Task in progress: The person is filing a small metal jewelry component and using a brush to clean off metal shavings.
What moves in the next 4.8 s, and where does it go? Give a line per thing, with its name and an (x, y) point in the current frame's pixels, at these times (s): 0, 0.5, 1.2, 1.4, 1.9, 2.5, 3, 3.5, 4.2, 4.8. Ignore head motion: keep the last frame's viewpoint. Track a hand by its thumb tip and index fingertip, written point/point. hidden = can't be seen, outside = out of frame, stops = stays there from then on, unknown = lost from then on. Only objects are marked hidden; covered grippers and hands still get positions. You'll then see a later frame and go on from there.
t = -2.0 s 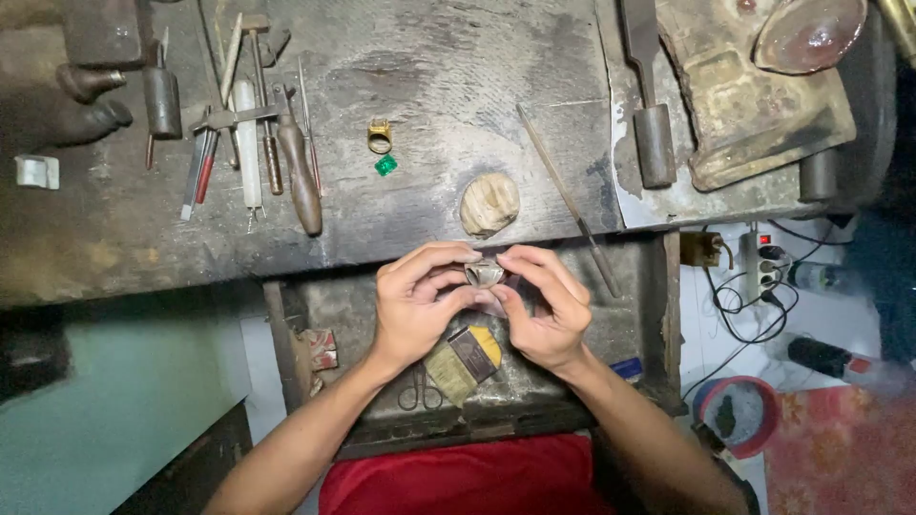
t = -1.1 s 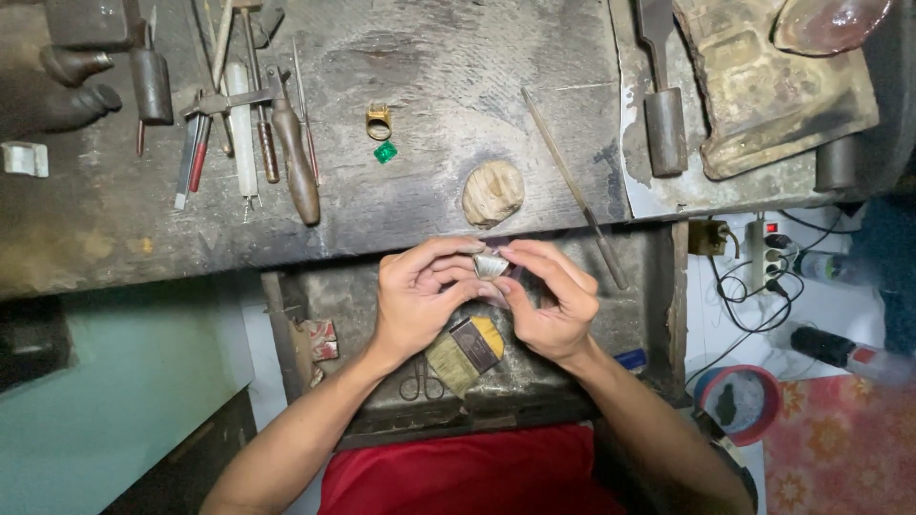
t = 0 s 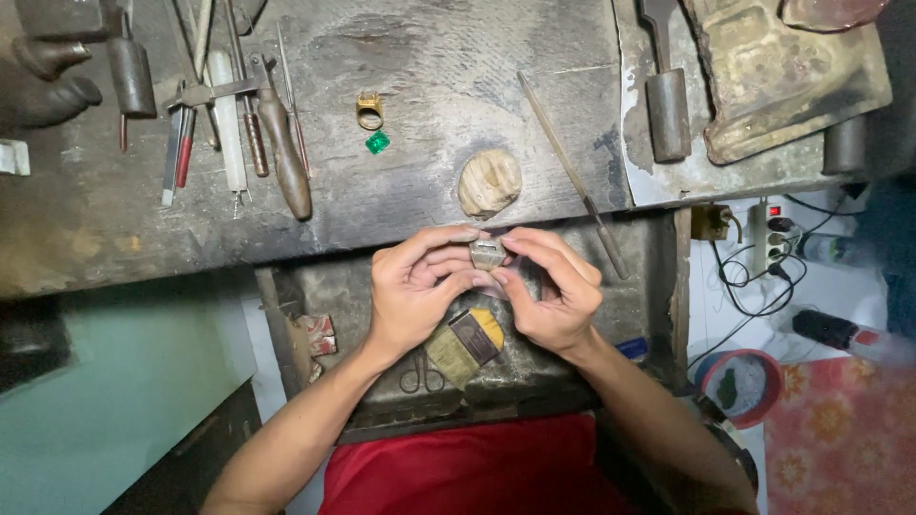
silver ring: (487, 253) (486, 255) (489, 251) (491, 250) (488, 254) (499, 254) (482, 253) (511, 222) (523, 127) (512, 198)
slim metal file with dark handle: (572, 176) (572, 176) (572, 176) (572, 176) (572, 176) (572, 176) (572, 176) (585, 175) (570, 219) (533, 258)
left hand: (483, 270)/(473, 231) (483, 270)/(472, 237) (487, 268)/(475, 229) (477, 261)/(460, 224) (475, 259)/(458, 231) (458, 250)/(458, 257) (487, 263)/(478, 237) (515, 230)/(512, 230) (511, 136)/(521, 123) (517, 221)/(512, 197)
right hand: (492, 260)/(504, 243) (491, 262)/(499, 245) (494, 261)/(504, 240) (493, 261)/(506, 238) (484, 262)/(497, 241) (490, 264)/(510, 243) (488, 262)/(498, 253) (583, 216)/(602, 194) (570, 265)/(587, 229) (546, 296)/(548, 263)

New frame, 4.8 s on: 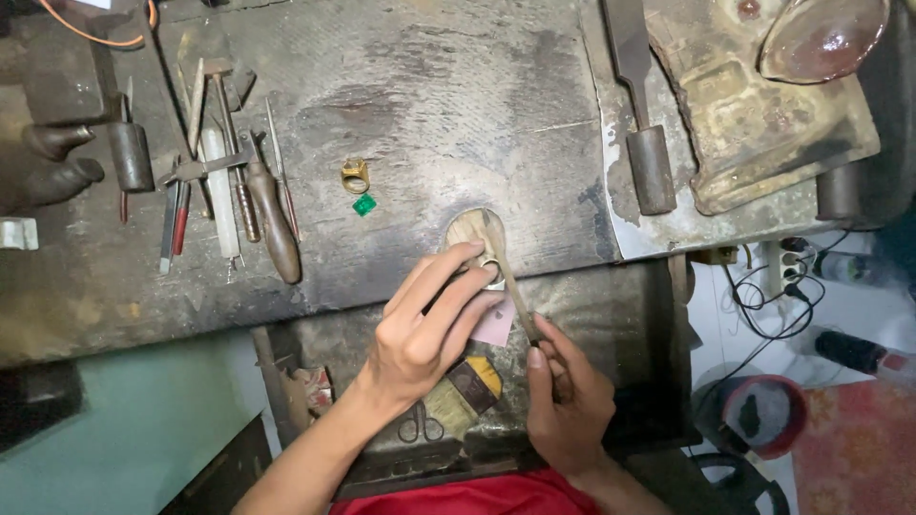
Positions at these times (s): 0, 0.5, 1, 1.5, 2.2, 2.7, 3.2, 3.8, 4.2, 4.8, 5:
slim metal file with dark handle: (522, 315) (524, 313) (531, 329) (537, 343) (534, 363) (523, 315) (531, 352) (523, 327) (531, 356) (534, 366) (508, 275)
left hand: (495, 295)/(489, 271) (485, 285)/(505, 274) (496, 280)/(498, 272) (498, 267)/(493, 278) (495, 267)/(492, 285) (506, 271)/(499, 280) (502, 272)/(498, 281) (497, 278)/(496, 285) stops
right hand: (535, 356)/(537, 322) (528, 371)/(540, 325) (536, 370)/(544, 336) (542, 382)/(550, 358) (539, 399)/(549, 379) (530, 355)/(537, 336) (537, 383)/(541, 366) (532, 361)/(534, 344) (538, 386)/(543, 369) (537, 393)/(545, 377) (520, 323)/(521, 300)

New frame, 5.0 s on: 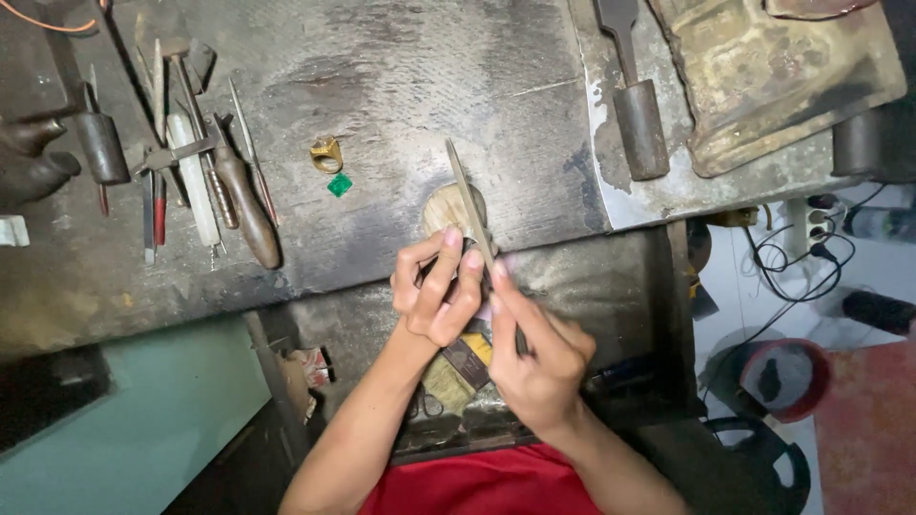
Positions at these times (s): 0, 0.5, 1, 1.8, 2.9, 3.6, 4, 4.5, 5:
slim metal file with dark handle: (485, 246) (522, 328) (515, 333) (479, 215) (490, 249) (479, 215) (521, 333) (515, 321) (512, 267)
right hand: (501, 295)/(500, 271) (533, 357)/(536, 340) (524, 364)/(527, 348) (504, 265)/(490, 245) (503, 291)/(505, 268) (503, 271)/(501, 248) (527, 358)/(533, 341) (519, 349)/(526, 333) (526, 311)/(530, 292)

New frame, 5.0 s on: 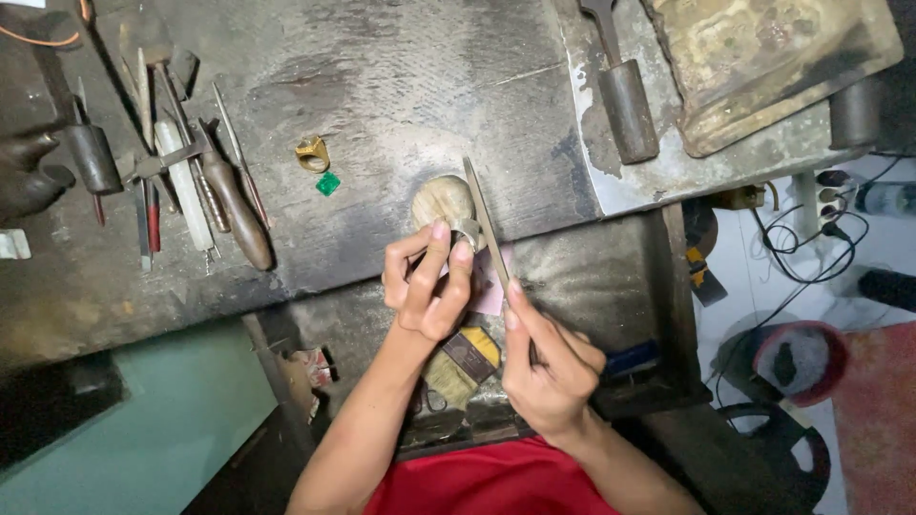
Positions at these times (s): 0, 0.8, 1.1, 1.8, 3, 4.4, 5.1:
slim metal file with dark handle: (498, 263) (476, 247) (505, 324) (507, 331) (506, 332) (478, 261) (510, 332)
right hand: (514, 307)/(516, 287) (493, 289)/(492, 269) (512, 349)/(515, 332) (516, 350)/(519, 333) (520, 351)/(515, 335) (497, 313)/(495, 289) (519, 371)/(524, 347)

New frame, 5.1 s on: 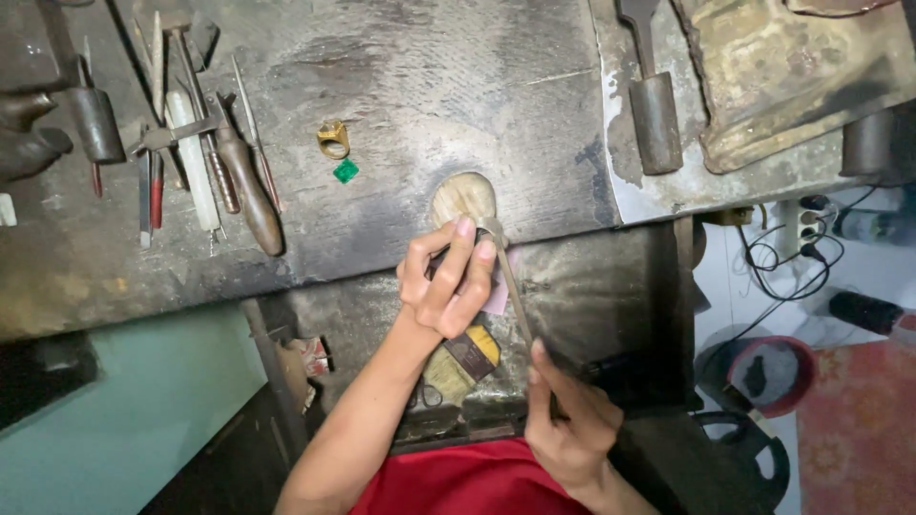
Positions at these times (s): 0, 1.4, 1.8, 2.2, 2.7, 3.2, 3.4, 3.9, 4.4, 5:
slim metal file with dark handle: (527, 333) (528, 340) (504, 260) (533, 312) (506, 258) (527, 340) (526, 333) (494, 229) (523, 322) (524, 320)
right hand: (533, 373)/(542, 349) (535, 365)/(539, 345) (521, 309)/(520, 279) (544, 356)/(547, 334) (529, 309)/(522, 276) (535, 369)/(540, 348) (536, 365)/(540, 346) (525, 286)/(512, 249) (530, 354)/(535, 336) (531, 350)/(537, 330)

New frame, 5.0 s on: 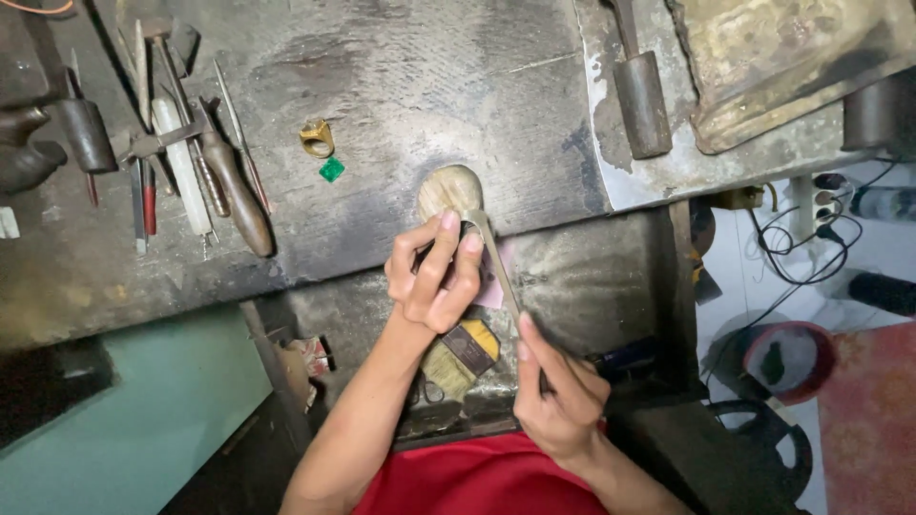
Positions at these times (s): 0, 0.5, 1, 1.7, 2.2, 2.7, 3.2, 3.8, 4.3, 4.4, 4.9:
slim metal file with dark handle: (515, 310) (483, 237) (479, 201) (494, 224) (476, 202) (513, 302) (514, 312) (515, 295) (487, 212) (520, 289) (481, 209)
right hand: (523, 341)/(528, 320) (502, 286)/(502, 263) (505, 253)/(492, 230) (512, 274)/(516, 252) (504, 257)/(491, 234) (518, 328)/(522, 311) (524, 342)/(528, 321) (525, 322)/(527, 302) (516, 260)/(513, 234) (528, 315)/(532, 296) (513, 265)/(498, 240)

